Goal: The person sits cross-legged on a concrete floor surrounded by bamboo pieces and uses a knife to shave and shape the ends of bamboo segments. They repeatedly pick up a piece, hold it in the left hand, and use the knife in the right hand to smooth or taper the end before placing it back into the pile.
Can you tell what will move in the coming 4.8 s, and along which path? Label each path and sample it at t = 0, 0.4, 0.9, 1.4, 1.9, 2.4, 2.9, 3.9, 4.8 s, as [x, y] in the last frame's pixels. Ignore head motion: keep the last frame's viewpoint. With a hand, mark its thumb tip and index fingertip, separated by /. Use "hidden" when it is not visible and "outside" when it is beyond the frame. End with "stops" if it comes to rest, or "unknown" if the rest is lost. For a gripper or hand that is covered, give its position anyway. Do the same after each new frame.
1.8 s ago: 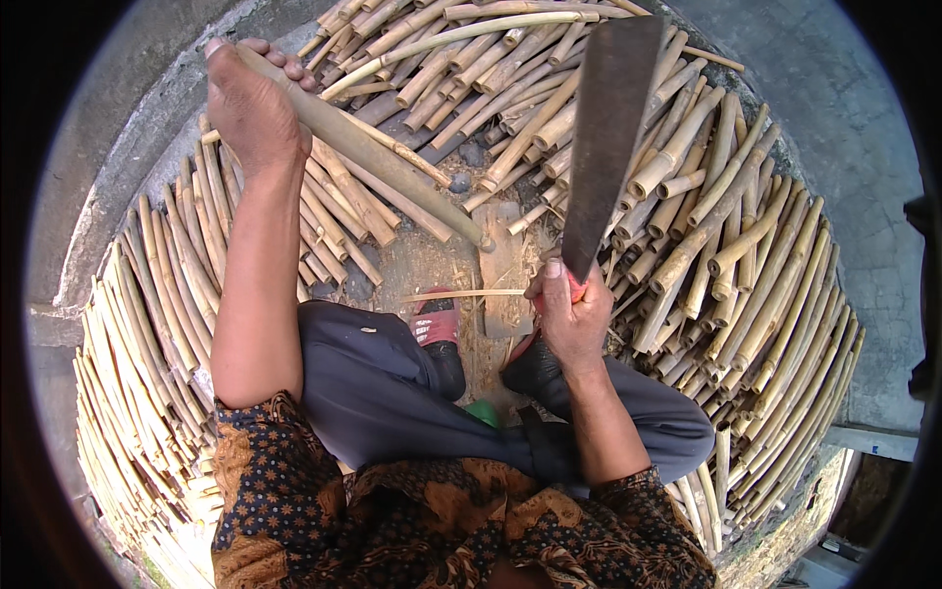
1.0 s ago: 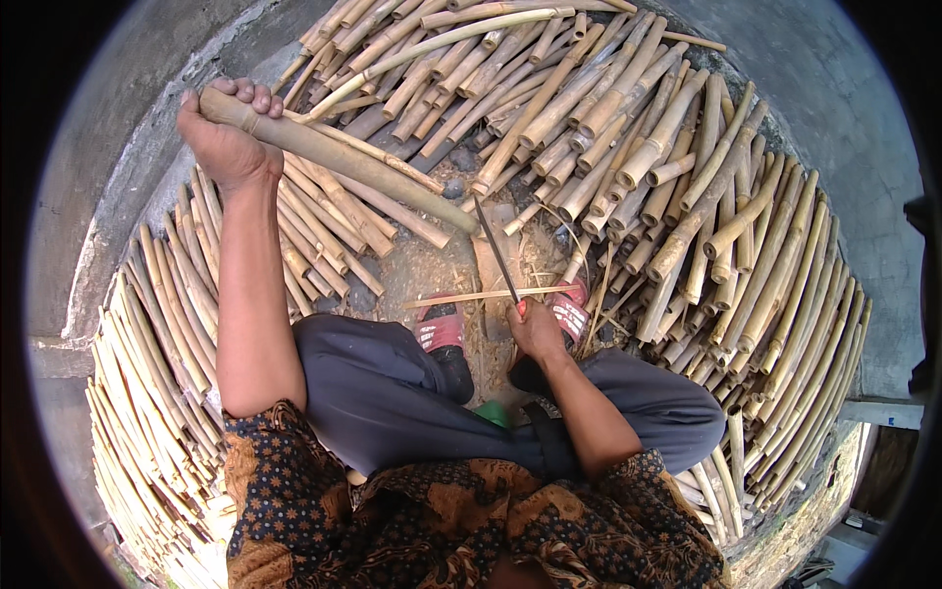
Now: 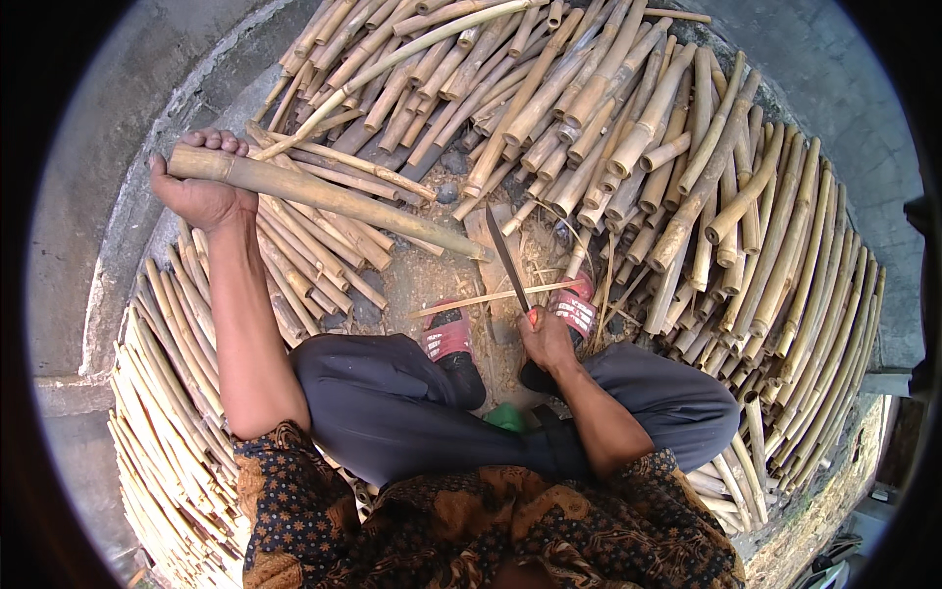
machete with red-orange handle: [511, 271] [505, 269] [504, 252] [504, 269] [513, 275] [507, 275] [508, 246] [505, 265] [517, 249]
greenish-tan bamboo segment: [336, 199] [325, 193] [337, 192] [336, 200] [336, 199] [337, 205] [328, 206] [323, 212] [310, 204]
left hand: [160, 161]/[200, 142] [156, 165]/[189, 151] [165, 161]/[196, 151] [162, 154]/[195, 147] [157, 155]/[189, 148] [147, 151]/[192, 146] [135, 140]/[176, 153] [155, 134]/[211, 171] [166, 119]/[203, 154]
right hand: [520, 313]/[531, 320] [516, 315]/[528, 322] [518, 311]/[526, 316] [515, 319]/[525, 324] [517, 311]/[529, 321] [516, 320]/[526, 325] [520, 302]/[531, 307] [511, 302]/[522, 323] [520, 291]/[531, 310]

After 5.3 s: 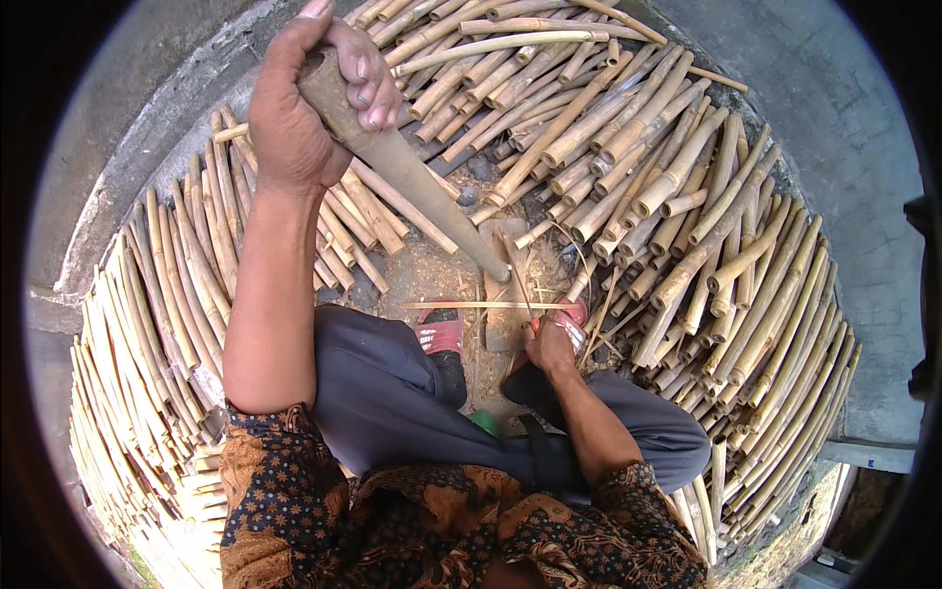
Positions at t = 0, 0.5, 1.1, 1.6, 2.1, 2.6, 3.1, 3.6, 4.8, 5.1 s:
machete with red-orange handle: [521, 290] [544, 266] [535, 229] [536, 253] [520, 277] [522, 287] [513, 285] [554, 235] [518, 274] [547, 264]
greenish-tan bamboo segment: [412, 177] [398, 165] [401, 162] [409, 164] [400, 166] [406, 179] [387, 166] [396, 156] [398, 158] [394, 165]
left hand: [314, 17]/[343, 82] [273, 15]/[305, 59] [281, 21]/[306, 74] [289, 17]/[315, 75] [287, 14]/[320, 69] [294, 21]/[325, 74] [264, 23]/[298, 68] [269, 25]/[299, 62] [258, 32]/[289, 56] [251, 40]/[281, 61]
right hand: [528, 326]/[539, 329] [526, 307]/[535, 306] [532, 305]/[538, 302] [538, 296]/[539, 314] [521, 315]/[525, 333] [529, 327]/[541, 329] [518, 319]/[528, 318] [538, 298]/[542, 313] [516, 311]/[524, 326] [529, 304]/[535, 314]

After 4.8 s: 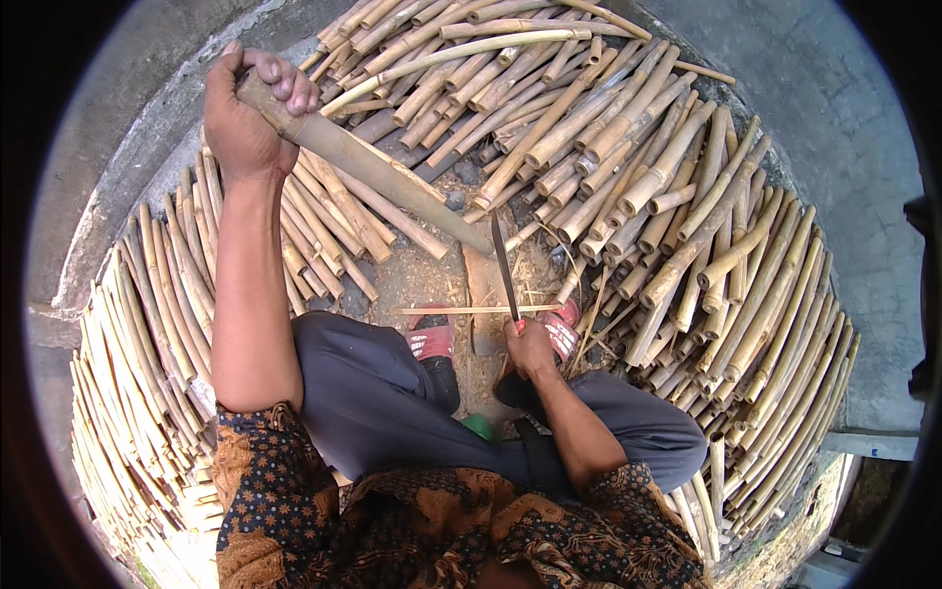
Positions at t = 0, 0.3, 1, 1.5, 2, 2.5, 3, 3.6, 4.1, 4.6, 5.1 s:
machete with red-orange handle: [506, 277] [535, 266] [510, 282] [502, 282] [504, 295] stops
greenish-tan bamboo segment: [374, 168] [371, 174] [364, 181] [364, 182] [407, 151] [430, 149] [335, 85] [227, 511] hidden hidden hidden
left hand: [233, 50]/[263, 73] [226, 59]/[256, 78] [223, 68]/[251, 84] [210, 90]/[259, 71] [372, 87]/[377, 66] [446, 154]/[437, 134] [337, 66]/[332, 75] [194, 480]/[192, 489] [254, 506]/[247, 515] [245, 500]/[238, 507] [184, 367]/[182, 365]

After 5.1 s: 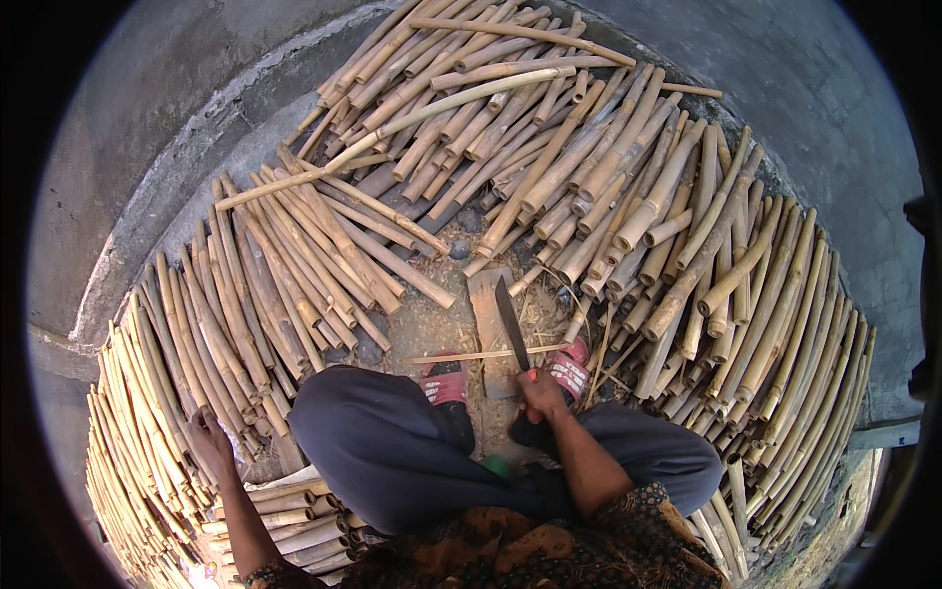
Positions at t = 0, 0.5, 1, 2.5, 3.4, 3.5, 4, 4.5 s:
thick orange-brown bamboo segment: [524, 184] [531, 167] [505, 118] [515, 122] [515, 122] [515, 122] [506, 116] [522, 131]
left hand: [205, 411]/[202, 409] [499, 259]/[475, 251] [468, 187]/[454, 183] [500, 153]/[495, 169] [512, 189]/[501, 185] [508, 196]/[494, 194] [477, 173]/[470, 170] [499, 228]/[484, 225]

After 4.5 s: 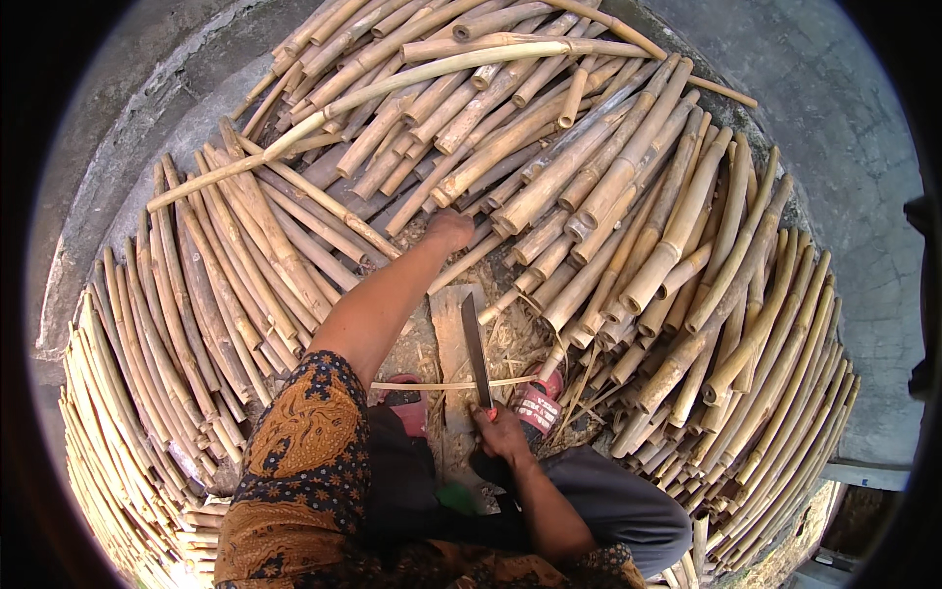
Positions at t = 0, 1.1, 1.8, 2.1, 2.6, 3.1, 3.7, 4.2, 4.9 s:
slender greyish-brown bamboo segment: hidden [512, 145] [526, 147] [531, 139] [403, 219] [389, 290] [146, 277] hidden hidden
left hand: [473, 230]/[455, 222] [454, 160]/[447, 187] [517, 197]/[496, 201] [498, 168]/[481, 154] [276, 289]/[285, 318] [330, 386]/[322, 376] [221, 387]/[232, 392] [257, 265]/[247, 259] [410, 187]/[416, 209]

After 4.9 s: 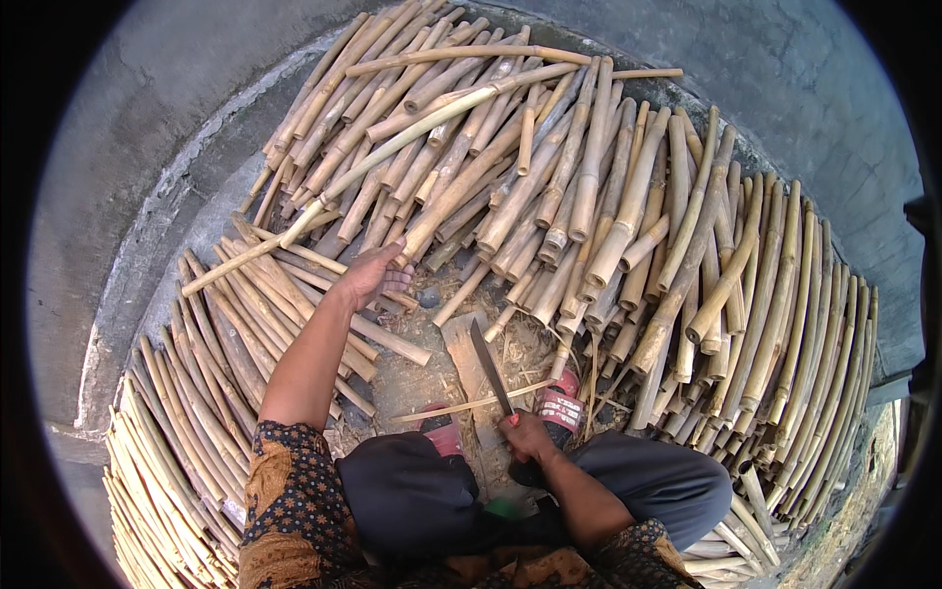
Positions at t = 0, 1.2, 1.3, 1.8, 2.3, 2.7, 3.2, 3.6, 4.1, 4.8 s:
machete with red-orange handle: [493, 377] [491, 375] [491, 375] [495, 370] [491, 331] [411, 326] [358, 328] [378, 335] [429, 327] [433, 355]
thick orange-brown bamboo segment: [459, 187] [456, 273] [443, 285] [277, 297] [307, 361] [307, 426] [310, 486] [303, 512] [322, 530] [322, 548]
left hand: [402, 240]/[411, 258] [441, 336]/[435, 327] [427, 335]/[428, 327] [304, 269]/[295, 243] [157, 271]/[190, 220] [97, 335]/[110, 289] [123, 414]/[130, 349] [129, 428]/[136, 366] [94, 447]/[140, 430] [93, 438]/[144, 428]
right hand: [501, 421]/[507, 425] [500, 423]/[508, 419] [500, 423]/[507, 419] [506, 413]/[511, 426] [507, 389]/[516, 391] [441, 433]/[462, 428] [408, 454]/[428, 446] [419, 447]/[440, 439] [448, 442]/[460, 440] [439, 419]/[453, 424]

